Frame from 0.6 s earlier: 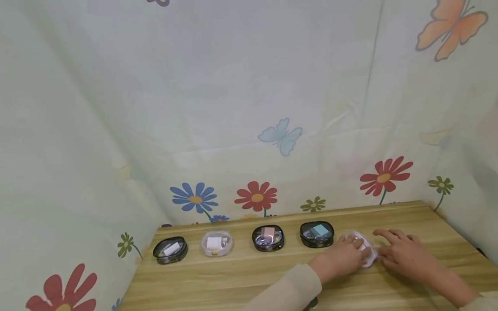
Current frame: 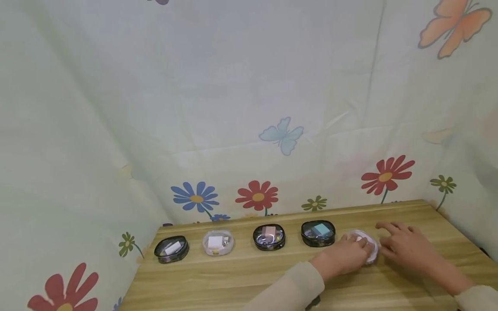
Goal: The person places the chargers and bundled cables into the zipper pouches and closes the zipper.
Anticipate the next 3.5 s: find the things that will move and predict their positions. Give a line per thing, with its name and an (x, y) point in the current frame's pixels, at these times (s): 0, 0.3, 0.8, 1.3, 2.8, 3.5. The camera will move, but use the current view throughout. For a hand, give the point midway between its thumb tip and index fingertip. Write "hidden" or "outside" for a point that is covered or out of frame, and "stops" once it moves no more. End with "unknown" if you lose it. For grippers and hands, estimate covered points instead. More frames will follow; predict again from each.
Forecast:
left hand: (361, 249) (361, 252) (365, 261) (359, 246) (364, 247) unknown

